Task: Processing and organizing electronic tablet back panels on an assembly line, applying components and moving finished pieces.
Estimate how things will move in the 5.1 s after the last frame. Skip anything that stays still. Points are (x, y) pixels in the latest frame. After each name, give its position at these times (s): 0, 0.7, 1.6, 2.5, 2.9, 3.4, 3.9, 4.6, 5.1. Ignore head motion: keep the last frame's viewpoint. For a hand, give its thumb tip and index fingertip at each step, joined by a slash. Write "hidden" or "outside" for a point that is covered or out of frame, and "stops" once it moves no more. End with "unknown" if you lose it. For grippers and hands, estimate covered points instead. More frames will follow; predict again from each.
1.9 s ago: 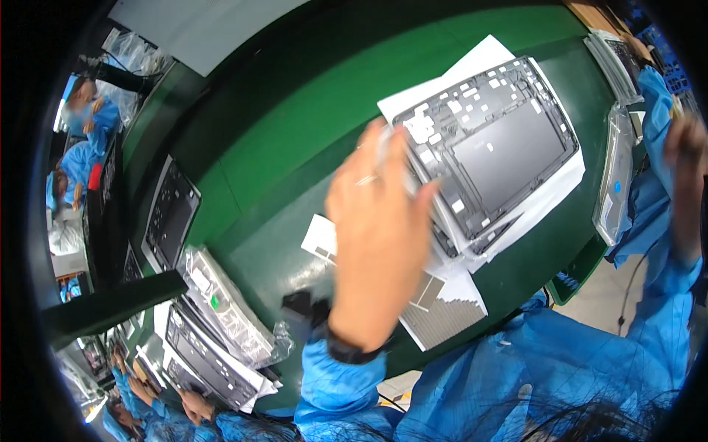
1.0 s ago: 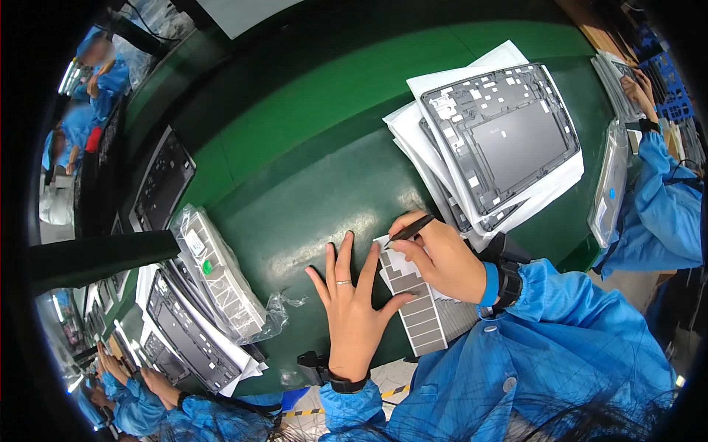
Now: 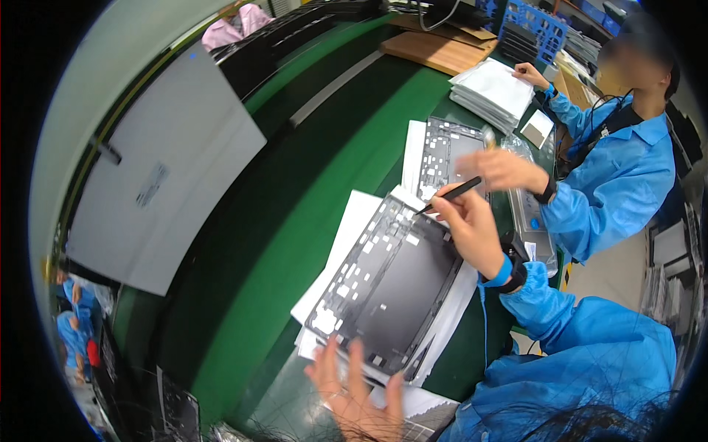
black tweezers: (451, 194) (437, 204) (460, 200) (452, 198) (498, 217) (408, 422) (427, 385) (442, 385) (373, 249)
gray tablet back panel with white liner: (387, 285) (387, 285) (387, 285) (374, 286) (248, 279) (233, 281) (223, 313) stops
narrow sheet of gray adhesive pads: hidden hidden (399, 397) (399, 397) (399, 397) (399, 397) (361, 436) (352, 416) (347, 407)
left hand: (402, 374)/(351, 343) (441, 273)/(412, 237) (355, 269)/(333, 251) (287, 325)/(300, 308) (190, 310)/(209, 302) (208, 327)/(195, 326) (405, 418)/(370, 400) unknown
right hand: (433, 206)/(432, 201) (423, 209)/(423, 206) (441, 203)/(438, 193) (451, 197)/(439, 191) (481, 223)/(470, 211) (407, 434)/(398, 428) (421, 398)/(415, 390) (437, 397)/(434, 392) (361, 269)/(361, 267)

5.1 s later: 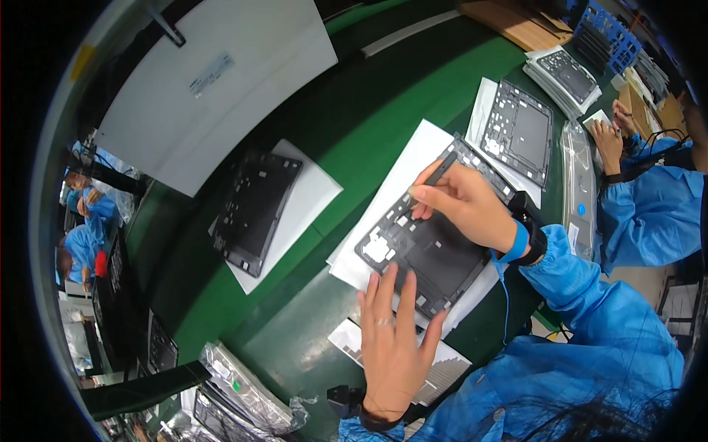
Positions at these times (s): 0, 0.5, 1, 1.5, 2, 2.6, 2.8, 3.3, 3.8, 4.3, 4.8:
black tweezers: (436, 177) (422, 176) (419, 175) (424, 173) (389, 350) (359, 345) (365, 350) (527, 162) (507, 160) stops
narrow sheet of gray adhesive pads: (360, 348) (360, 348) (360, 348) (360, 348) (384, 361) (391, 376) (393, 373) (362, 342) stops
left hand: (438, 318)/(409, 277) (433, 272)/(403, 235) (433, 273)/(402, 235) (437, 255)/(399, 216) (379, 368)/(334, 332) (394, 381)/(352, 343) (392, 380)/(351, 341) (465, 284)/(428, 232) (492, 224)/(469, 178) (492, 224)/(469, 178) (493, 213)/(479, 172)
right hand: (420, 194)/(418, 193) (405, 190)/(406, 191) (403, 190)/(404, 190) (410, 185)/(408, 184) (387, 367)/(382, 355) (359, 354)/(354, 344) (364, 361)/(359, 352) (511, 162)/(509, 160) (497, 157)/(496, 157) unknown

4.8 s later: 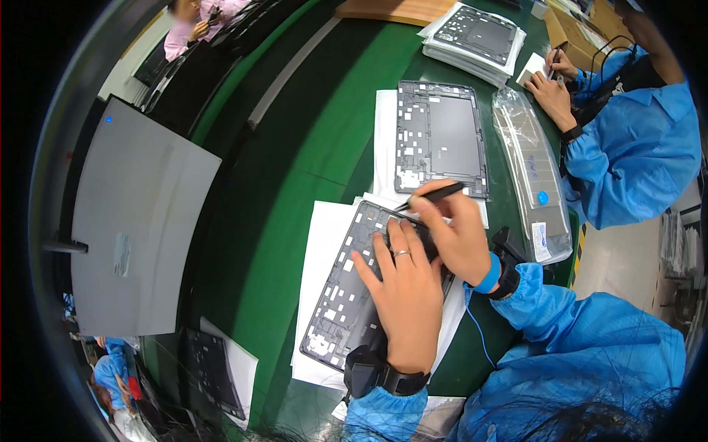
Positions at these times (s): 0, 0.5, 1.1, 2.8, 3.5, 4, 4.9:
black tweezers: (431, 197) (426, 198) (432, 193) (433, 391) (343, 256) (365, 245) (352, 266)
gray tablet back panel with white liner: (371, 290) (385, 291) (376, 299) (236, 314) stops
narrow sheet of gray adhesive pads: (355, 413) (355, 413) (355, 413) (369, 408) (354, 402) stops
wide sheet of tiny adhesive strips: (441, 414) (441, 414) (441, 414) (424, 388) (428, 375) stops
left hand: (435, 258)/(401, 225) (321, 332)/(294, 322) (367, 376)/(343, 360) (439, 419)/(391, 401) (406, 349)/(345, 327) (419, 343)/(359, 319) (415, 348)/(357, 323)
right hand: (415, 204)/(415, 199) (418, 217)/(413, 198) (418, 205)/(414, 187) (430, 401)/(426, 394) (332, 260)/(338, 257) (353, 255)/(359, 253) (337, 279)/(343, 275)

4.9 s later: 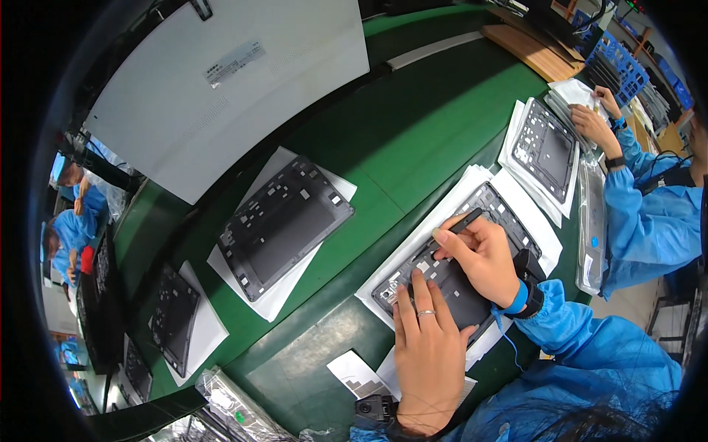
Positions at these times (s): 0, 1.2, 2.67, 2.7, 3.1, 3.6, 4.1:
black tweezers: (456, 229) (461, 331) (537, 201) (542, 195) (529, 192) stops
narrow sheet of gray adhesive pads: (363, 379) (396, 384) hidden hidden (414, 344) stops
left hand: (470, 332)/(430, 288) (394, 375)/(356, 341) (477, 346)/(427, 292) (490, 332)/(447, 272) (524, 260)/(503, 212) (521, 258)/(502, 213) (519, 255)/(505, 209)
right hand: (438, 235)/(437, 235) (455, 348)/(449, 334) (526, 208)/(525, 204) (533, 194)/(532, 192) (518, 188)/(518, 189) stops

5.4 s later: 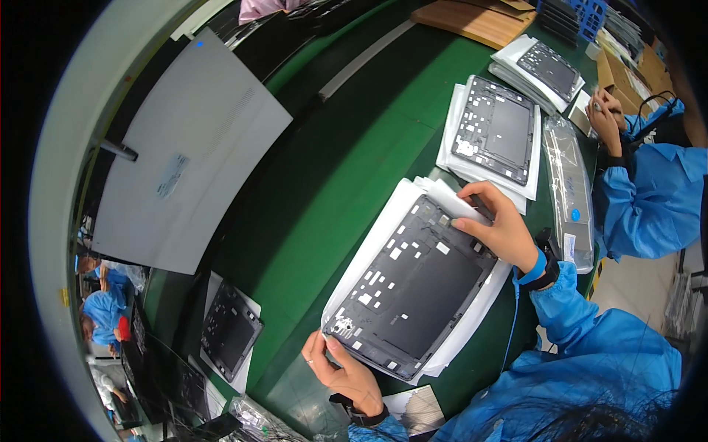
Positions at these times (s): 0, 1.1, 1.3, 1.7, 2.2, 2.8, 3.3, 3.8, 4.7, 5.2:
black tweezers: (479, 203) (481, 217) (492, 212) (479, 203) hidden hidden (503, 174) (437, 389) (412, 385) (412, 387)
gray tablet back panel with white liner: (412, 290) (422, 292) (417, 294) (398, 282) (384, 265) (439, 254) (298, 220) (292, 233) (266, 279) (266, 279)
wide sheet of tiny adhesive strips: (415, 410) (415, 410) (415, 410) (415, 410) (415, 410) (415, 410) (415, 410) (415, 410) (406, 406) (401, 403)
left hand: (330, 340)/(325, 331) (326, 344)/(320, 321) (328, 362)/(313, 332) (313, 345)/(334, 320) (294, 319)/(319, 294) (328, 301)/(358, 281) (241, 260)/(259, 244) (239, 278)/(240, 273) unknown
right hand: (456, 225)/(460, 197) (462, 246)/(466, 211) (471, 229)/(475, 202) (463, 212)/(464, 190) (471, 213)/(450, 199) (445, 218)/(419, 211) (510, 179)/(495, 162) (439, 400)/(428, 396) (411, 397)/(407, 389) (412, 398)/(408, 391)

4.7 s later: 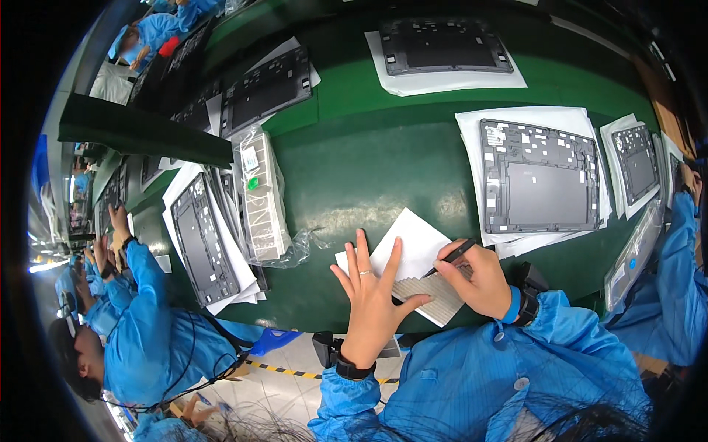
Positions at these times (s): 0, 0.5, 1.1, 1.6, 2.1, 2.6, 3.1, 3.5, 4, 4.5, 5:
black tweezers: (451, 256) (451, 258) (565, 190) (556, 138) (555, 140) (553, 141) (559, 141) (561, 143) (571, 143) (570, 157) (440, 209)
narrow sheet of gray adhesive pads: (360, 287) (360, 287) (360, 287) (360, 287) (360, 287) (360, 287) (360, 287) (360, 287) (360, 287) (389, 240) (409, 262)
wide sheet of tiny adhesive strips: (428, 269) (419, 268) (424, 229) (444, 183) stops
right hand: (439, 269)/(442, 257) (439, 269)/(442, 259) (549, 194)/(546, 186) (546, 131)/(543, 131) (542, 133)/(541, 134) (539, 134)/(540, 136) (545, 133)/(544, 134) (549, 137)/(549, 136) (562, 136)/(559, 135) (563, 155)/(559, 150) (435, 220)/(438, 209)

